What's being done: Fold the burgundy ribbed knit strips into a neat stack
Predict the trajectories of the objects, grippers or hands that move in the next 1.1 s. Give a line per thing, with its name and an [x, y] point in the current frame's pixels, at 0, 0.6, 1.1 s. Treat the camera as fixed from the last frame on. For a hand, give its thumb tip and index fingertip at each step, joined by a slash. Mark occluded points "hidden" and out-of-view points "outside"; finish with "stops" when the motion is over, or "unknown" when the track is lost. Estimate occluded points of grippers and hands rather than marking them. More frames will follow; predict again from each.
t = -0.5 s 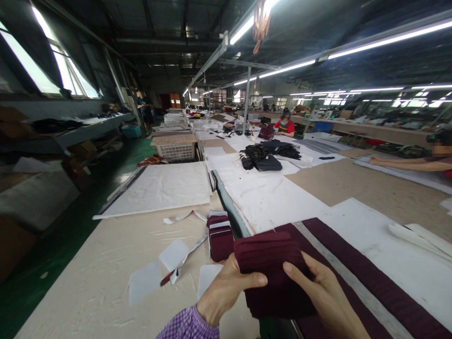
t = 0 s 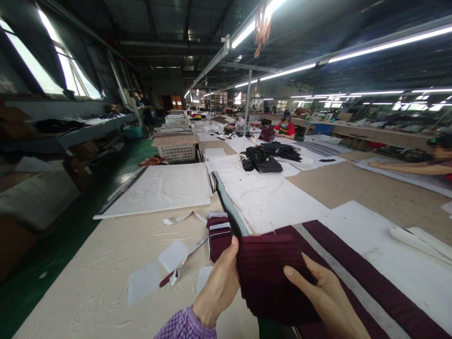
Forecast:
stack of folded burgundy ribbed knit strips: [275, 278] [269, 276] [264, 279]
left hand: [236, 236]/[259, 236] [260, 267]/[260, 252] [256, 271]/[259, 254]
right hand: [285, 264]/[277, 247] [284, 260]/[286, 242] [278, 264]/[274, 256]

